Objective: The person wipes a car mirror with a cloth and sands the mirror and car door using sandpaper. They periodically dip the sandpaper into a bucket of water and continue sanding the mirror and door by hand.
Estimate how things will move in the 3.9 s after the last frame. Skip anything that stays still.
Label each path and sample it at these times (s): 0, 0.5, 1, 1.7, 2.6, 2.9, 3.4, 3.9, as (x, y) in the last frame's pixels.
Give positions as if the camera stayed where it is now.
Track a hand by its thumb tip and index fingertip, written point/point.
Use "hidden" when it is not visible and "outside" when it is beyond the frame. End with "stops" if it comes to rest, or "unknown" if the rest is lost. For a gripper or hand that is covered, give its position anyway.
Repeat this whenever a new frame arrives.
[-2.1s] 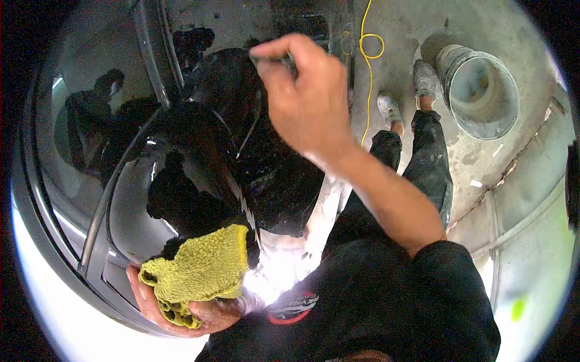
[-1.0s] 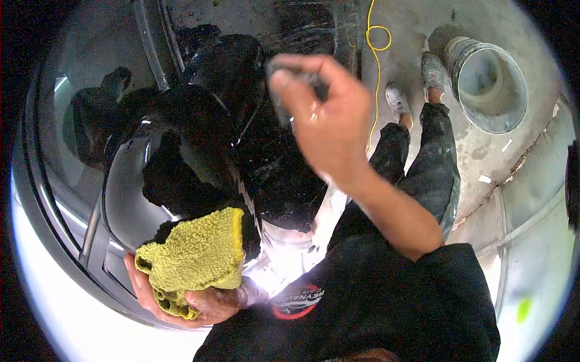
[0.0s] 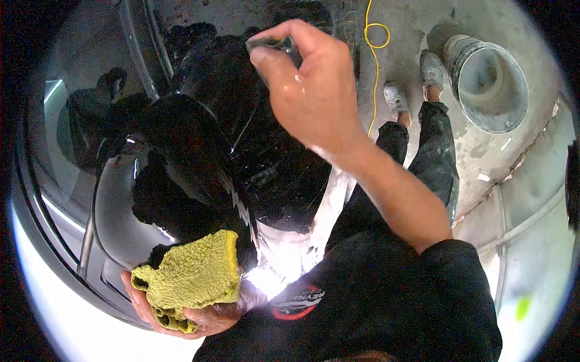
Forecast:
yellow microfiber cloth: (195, 275) (197, 277) (202, 270) (222, 269) (203, 217) (247, 249) (236, 250) (247, 238)
folded gray sandpaper: (276, 49) (248, 31) (243, 19) (248, 24) (227, 9) (275, 45) (252, 58) (247, 24)
right hand: (264, 62)/(264, 57) (244, 44)/(244, 37) (250, 26)/(245, 22) (268, 24)/(236, 19) outside/(221, 4) (301, 34)/(230, 46) (287, 53)/(218, 46) (285, 10)/(217, 23)

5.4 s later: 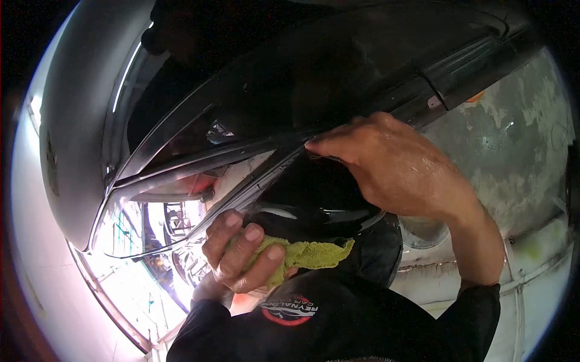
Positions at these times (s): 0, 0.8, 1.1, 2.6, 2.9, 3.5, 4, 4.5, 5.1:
yellow microfiber cloth: (301, 254) (301, 249) (293, 250) (303, 254) (298, 257) (299, 267) (291, 280) (270, 289) (256, 300)
folded gray sandpaper: (321, 156) (359, 190) (274, 208) (329, 189) (315, 170) (304, 231) (324, 252) (263, 275) (273, 295)
left hand: (293, 267)/(277, 248) (301, 260)/(285, 241) (293, 260)/(277, 242) (300, 262)/(280, 246) (292, 261)/(279, 255) (294, 270)/(280, 259) (273, 268)/(269, 271) (254, 276)/(249, 285) (252, 292)/(245, 297)
right hand: (365, 160)/(326, 145) (388, 209)/(345, 186) (325, 224)/(272, 204) (376, 201)/(324, 180) (359, 179)/(308, 162) (353, 249)/(315, 223) (350, 272)/(315, 252) (283, 295)/(266, 274) (303, 309)/(270, 305)

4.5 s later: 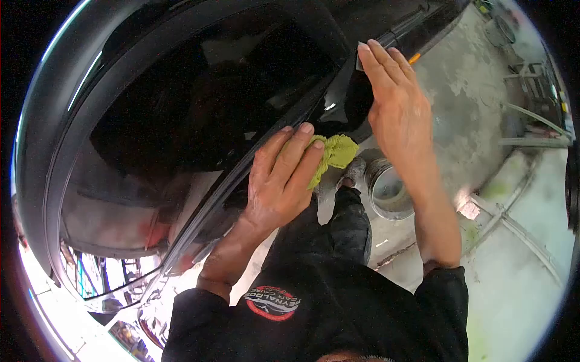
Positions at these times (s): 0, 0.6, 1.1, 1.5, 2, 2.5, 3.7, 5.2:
yellow microfiber cloth: (333, 152) (312, 194) (308, 201) (345, 147) (369, 93) (329, 162) (293, 217) (304, 213)
folded gray sandpaper: (360, 60) (374, 63) (377, 74) (429, 96) (427, 162) (386, 185) (292, 164) (294, 151)
left hand: (303, 164)/(316, 144) (300, 199)/(303, 185) (293, 207)/(294, 190) (326, 161)/(326, 134) (416, 96)/(415, 67) (306, 167)/(311, 154) (285, 226)/(289, 211) (304, 224)/(298, 209)
right hand: (372, 85)/(366, 48) (390, 96)/(380, 56) (376, 120)/(374, 80) (433, 104)/(429, 84) (429, 160)/(430, 148) (375, 173)/(383, 165) (282, 151)/(290, 157) (292, 143)/(286, 150)

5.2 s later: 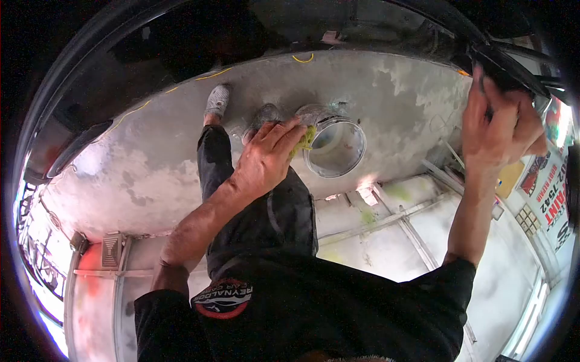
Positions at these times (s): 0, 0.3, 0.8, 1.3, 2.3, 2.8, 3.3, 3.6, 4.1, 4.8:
yellow microfiber cloth: (304, 138) (304, 140) (304, 138) (310, 139) (507, 151) (529, 113) (538, 159) (525, 146) (529, 147) (529, 148)
folded gray sandpaper: (484, 91) (478, 85) (505, 78) (497, 117) (509, 180) (451, 215) (479, 199) (534, 147) (555, 127) (549, 125)
left hand: (288, 155)/(301, 127) (287, 156)/(301, 129) (286, 153)/(300, 126) (290, 153)/(307, 125) (495, 170)/(527, 121) (531, 142)/(545, 134) (532, 152)/(548, 158) (517, 130)/(541, 142) (519, 135)/(539, 139) (525, 138)/(538, 136)
right hand: (476, 75)/(485, 82) (472, 74)/(481, 73) (470, 64)/(475, 57) (478, 84)/(493, 94) (522, 170)/(519, 175) (461, 208)/(458, 200) (485, 196)/(486, 185) (522, 153)/(539, 150) (539, 142)/(562, 132) (533, 141)/(554, 132)

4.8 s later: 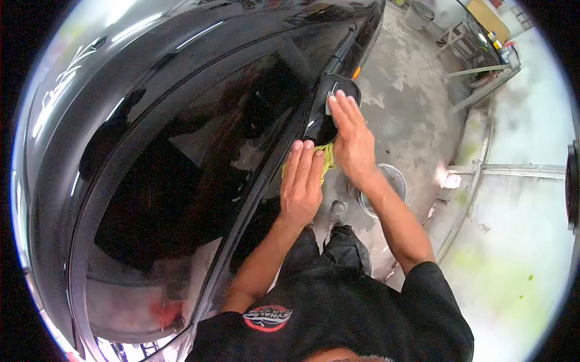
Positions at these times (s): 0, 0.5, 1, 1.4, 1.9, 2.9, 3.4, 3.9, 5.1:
yellow microfiber cloth: (324, 158) (329, 171) (303, 159) (308, 152) (298, 148) (290, 156) (291, 158) (281, 168) (264, 205)
folded gray sandpaper: (330, 103) (357, 85) (326, 180) (316, 162) (306, 166) (317, 148) (316, 138) (310, 130) (309, 134)
left hand: (315, 166)/(317, 151) (320, 173)/(323, 153) (303, 157)/(304, 139) (314, 152)/(307, 133) (314, 151)/(294, 129) (306, 157)/(282, 129) (308, 162)/(276, 132) (295, 159)/(251, 139) (254, 192)/(228, 176)
right hand: (342, 124)/(334, 99) (365, 97)/(360, 83) (328, 175)/(324, 172) (316, 158)/(313, 156) (307, 162)/(303, 161) (314, 145)/(314, 139) (317, 142)/(317, 133) (313, 132)/(311, 124) (312, 133)/(306, 128)

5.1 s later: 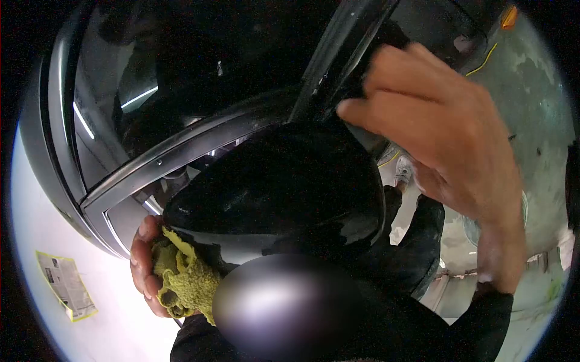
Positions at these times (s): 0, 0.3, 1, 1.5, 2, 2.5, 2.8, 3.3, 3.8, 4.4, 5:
yellow microfiber cloth: (188, 281) (180, 284) (172, 277) (171, 276) (167, 276) (168, 280) (167, 280) (191, 284) (160, 269) (161, 265) (164, 266)
folded gray sandpaper: (364, 137) (394, 178) (407, 116) (386, 104) (386, 98) (346, 140) (360, 132) (432, 153) (380, 193) (401, 165) (419, 148)
left hand: (149, 288)/(135, 243) (150, 285)/(130, 240) (150, 287)/(123, 242) (148, 283)/(120, 237) (144, 285)/(117, 240) (140, 289)/(109, 246) (138, 292)/(102, 246) (221, 316)/(109, 272) (175, 302)/(108, 275) (175, 304)/(106, 274) (177, 305)/(107, 280)
right hand: (387, 130)/(358, 109) (389, 162)/(388, 130) (413, 135)/(398, 107) (403, 112)/(377, 90) (410, 102)/(387, 83) (375, 130)/(354, 121) (383, 111)/(357, 102) (408, 157)/(422, 140) (378, 176)/(385, 163) (396, 158)/(396, 149) (411, 144)/(412, 134)

